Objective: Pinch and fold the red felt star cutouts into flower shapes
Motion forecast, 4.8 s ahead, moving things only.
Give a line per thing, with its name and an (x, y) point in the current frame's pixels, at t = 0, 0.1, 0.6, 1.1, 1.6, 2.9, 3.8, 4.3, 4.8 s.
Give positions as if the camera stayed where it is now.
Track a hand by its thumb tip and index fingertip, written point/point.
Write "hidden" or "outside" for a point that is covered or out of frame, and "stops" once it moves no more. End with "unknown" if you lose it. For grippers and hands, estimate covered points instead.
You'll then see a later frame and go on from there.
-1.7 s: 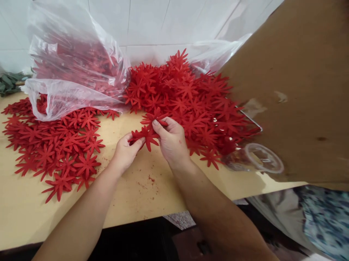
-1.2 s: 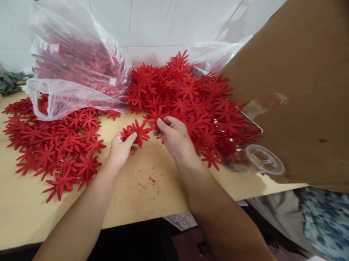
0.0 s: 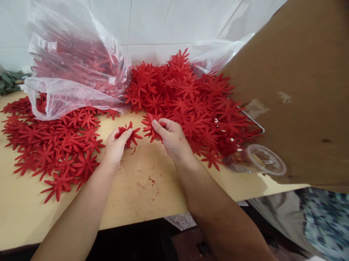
stack of small red felt star cutouts: (127, 136) (127, 136) (125, 138) (128, 136) (119, 133) (122, 135) (121, 133) (124, 134) (124, 133)
bunch of red felt star cutouts: (153, 128) (153, 128) (152, 130) (144, 138) (139, 135) (143, 133) (164, 127) hidden hidden
left hand: (132, 130)/(129, 132) (133, 129)/(130, 132) (130, 135)/(128, 133) (140, 135)/(135, 132) (126, 127)/(122, 128) (134, 131)/(131, 129) (132, 128)/(127, 129) (136, 132)/(130, 131) (135, 133)/(130, 131)
right hand: (151, 120)/(154, 130) (151, 120)/(154, 131) (155, 116)/(150, 132) (141, 127)/(143, 140) (136, 138)/(133, 134) (140, 133)/(138, 132) (169, 115)/(169, 119) (188, 108)/(196, 99) (154, 119)/(154, 127)

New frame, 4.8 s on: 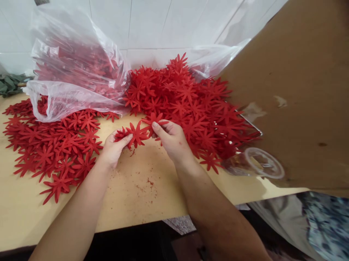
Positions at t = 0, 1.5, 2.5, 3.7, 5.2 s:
stack of small red felt star cutouts: (123, 136) (124, 136) (125, 136) (130, 141) (126, 137)
bunch of red felt star cutouts: (154, 124) (141, 135) (140, 133) (150, 125) (140, 133)
left hand: (134, 135)/(130, 133) (135, 135)/(132, 133) (135, 135)/(132, 133) (141, 140)/(139, 139) (136, 134)/(133, 134)
right hand: (152, 122)/(153, 130) (139, 136)/(139, 134) (145, 128)/(143, 125) (150, 125)/(150, 130) (141, 132)/(144, 130)

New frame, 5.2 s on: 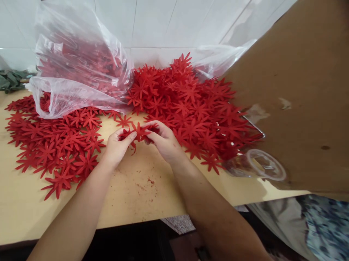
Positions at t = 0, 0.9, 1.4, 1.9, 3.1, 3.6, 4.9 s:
stack of small red felt star cutouts: (128, 136) (126, 137) (106, 133) (115, 136) (125, 138) (120, 134) (119, 134)
bunch of red felt star cutouts: (142, 132) (216, 82) hidden hidden hidden hidden hidden
small red felt star cutout: (124, 122) (124, 122) (115, 128) (125, 131) hidden hidden hidden
bunch of red felt star cutouts: hidden hidden hidden hidden (141, 127) (143, 133) (134, 133)
left hand: (138, 133)/(135, 132) (131, 129)/(132, 134) (100, 122)/(105, 122) (110, 124)/(115, 124) (127, 131)/(127, 128) (120, 126)/(117, 128) (116, 126)/(115, 127)
right hand: (143, 131)/(146, 129) (200, 84)/(204, 81) (121, 127)/(117, 125) (163, 100)/(171, 86) (140, 120)/(149, 134) (135, 127)/(145, 137) (126, 134)/(125, 138)

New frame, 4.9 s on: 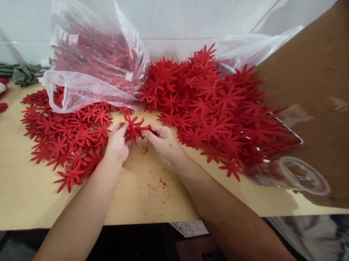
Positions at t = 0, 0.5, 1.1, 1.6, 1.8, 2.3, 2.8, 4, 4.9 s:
stack of small red felt star cutouts: (131, 130) (129, 130) (139, 132) (129, 130) (139, 138) (141, 141) (138, 139) (141, 134) (148, 130)
bunch of red felt star cutouts: (148, 130) (154, 129) (152, 132) (165, 126) (164, 127) (151, 130) (157, 128) (154, 127) hidden
left hand: (129, 122)/(127, 124) (128, 123)/(127, 124) (150, 130)/(147, 133) (137, 123)/(133, 128) (142, 127)/(141, 130) (141, 125)/(145, 129) (144, 132)/(144, 130) (145, 123)/(145, 131) (145, 131)/(144, 134)
right hand: (140, 131)/(138, 136) (150, 120)/(155, 130) (148, 122)/(151, 132) (165, 110)/(163, 120) (160, 114)/(164, 122) (142, 131)/(145, 130) (150, 122)/(156, 123) (149, 122)/(149, 129) (144, 128)/(142, 130)

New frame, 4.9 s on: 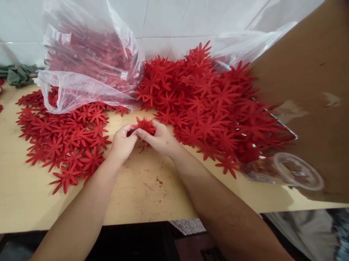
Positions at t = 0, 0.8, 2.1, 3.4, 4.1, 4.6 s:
stack of small red felt star cutouts: (143, 129) (143, 134) (153, 125) (238, 80) hidden hidden
left hand: (140, 130)/(140, 133) (130, 122)/(136, 120) (138, 127)/(139, 126) (140, 134)/(142, 133) (139, 135)/(142, 134) (140, 141)/(145, 142)
right hand: (139, 127)/(138, 130) (132, 135)/(139, 133) (146, 120)/(146, 128) (217, 89)/(228, 83) (120, 117)/(119, 117) (118, 114)/(119, 105)

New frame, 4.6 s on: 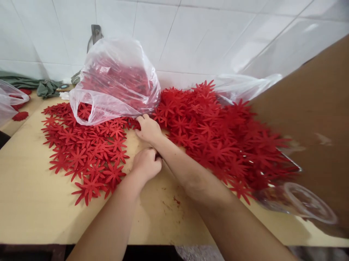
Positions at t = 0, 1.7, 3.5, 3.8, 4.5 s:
left hand: (158, 158)/(162, 159) (150, 138)/(160, 139) (139, 133)/(157, 137) (144, 136)/(161, 141) (140, 140)/(153, 136)
right hand: (136, 129)/(136, 122) (274, 195)/(301, 207) (271, 192)/(287, 210) (293, 186)/(294, 193) (143, 143)/(137, 136)

